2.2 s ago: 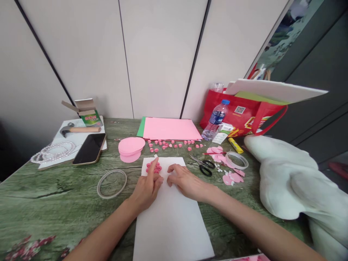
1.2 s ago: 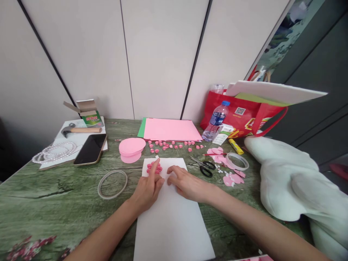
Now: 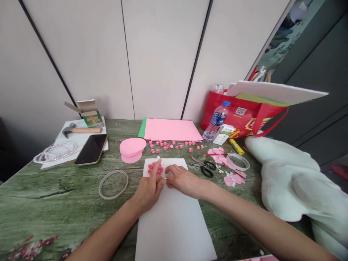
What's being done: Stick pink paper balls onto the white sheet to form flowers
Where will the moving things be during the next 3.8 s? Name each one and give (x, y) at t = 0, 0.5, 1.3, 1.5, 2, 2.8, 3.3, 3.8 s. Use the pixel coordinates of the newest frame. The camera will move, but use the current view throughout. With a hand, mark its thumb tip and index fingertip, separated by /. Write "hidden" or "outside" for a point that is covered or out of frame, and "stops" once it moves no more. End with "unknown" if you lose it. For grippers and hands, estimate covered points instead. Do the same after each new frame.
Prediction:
left hand: (163, 178)/(160, 159) (163, 179)/(161, 159) (163, 178)/(160, 158) (164, 178)/(161, 158) (162, 176)/(153, 156) stops
right hand: (170, 186)/(169, 186) (168, 184)/(169, 185) (194, 182)/(193, 185) (215, 165)/(213, 167) (176, 178)/(166, 179) (171, 178)/(168, 178) stops

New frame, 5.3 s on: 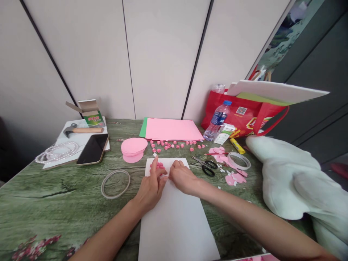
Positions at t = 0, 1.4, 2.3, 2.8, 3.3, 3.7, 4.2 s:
left hand: (165, 176)/(156, 155) (167, 176)/(164, 156) (159, 174)/(165, 169) (154, 171)/(150, 158) (153, 171)/(148, 157) (152, 171)/(147, 157) (152, 171)/(146, 158)
right hand: (173, 177)/(171, 176) (204, 176)/(202, 177) (188, 151)/(187, 155) (161, 153)/(158, 154) (161, 151)/(161, 152) (183, 133)/(182, 134) (169, 144)/(166, 144)

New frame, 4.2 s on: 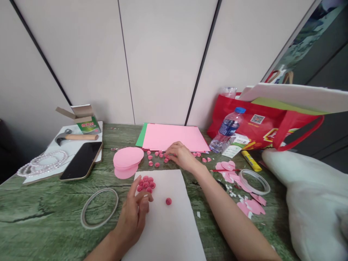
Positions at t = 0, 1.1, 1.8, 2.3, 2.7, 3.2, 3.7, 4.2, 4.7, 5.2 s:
pink paper ball: hidden hidden hidden hidden (160, 156) (164, 182) (166, 195) stops
right hand: (168, 157)/(164, 157) (164, 159)/(162, 153) (165, 153)/(162, 152) (161, 151)/(159, 154) (159, 154)/(160, 153) (165, 182)/(162, 179) (167, 198)/(167, 195) (167, 193)/(166, 194) (167, 195)/(167, 195) (166, 196)/(166, 194)

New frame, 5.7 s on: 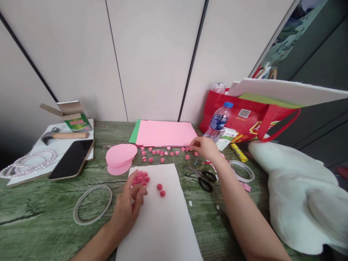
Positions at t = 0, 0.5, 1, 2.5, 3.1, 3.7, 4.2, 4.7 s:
pink paper ball: hidden hidden hidden (170, 153) (166, 175) (167, 186) stops
right hand: (193, 148)/(191, 148) (180, 155)/(177, 153) (177, 155)/(178, 153) (170, 154)/(166, 151) (166, 178)/(167, 176) (168, 190)/(167, 188) (165, 192)/(165, 189) (165, 191)/(164, 188)

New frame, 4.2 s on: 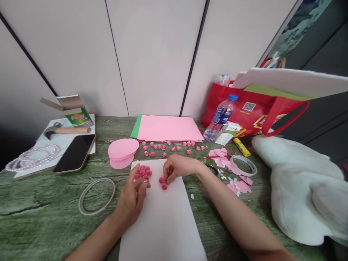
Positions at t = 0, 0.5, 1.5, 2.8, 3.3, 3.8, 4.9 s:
pink paper ball: hidden hidden hidden (191, 147) (176, 184) (170, 188) (169, 187)
right hand: (166, 185)/(166, 182) (167, 184)/(166, 181) (203, 143)/(200, 143) (191, 149)/(190, 148) (177, 187)/(177, 186) (171, 191)/(172, 191) (171, 187)/(168, 189)

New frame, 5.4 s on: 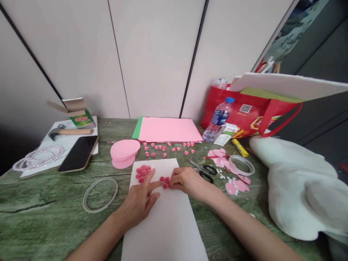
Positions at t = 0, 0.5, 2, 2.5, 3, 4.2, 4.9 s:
pink paper ball: hidden hidden (195, 146) (194, 148) (193, 146) (174, 196) (167, 192)
left hand: (156, 192)/(160, 171) (162, 197)/(164, 173) (152, 188)/(155, 170) (152, 188)/(155, 172) (152, 188)/(157, 178) (153, 188)/(158, 182) (154, 189)/(158, 181)
right hand: (171, 187)/(169, 189) (171, 187)/(170, 188) (195, 151)/(191, 149) (197, 151)/(192, 148) (194, 149)/(191, 148) (174, 199)/(170, 198) (171, 196)/(164, 192)

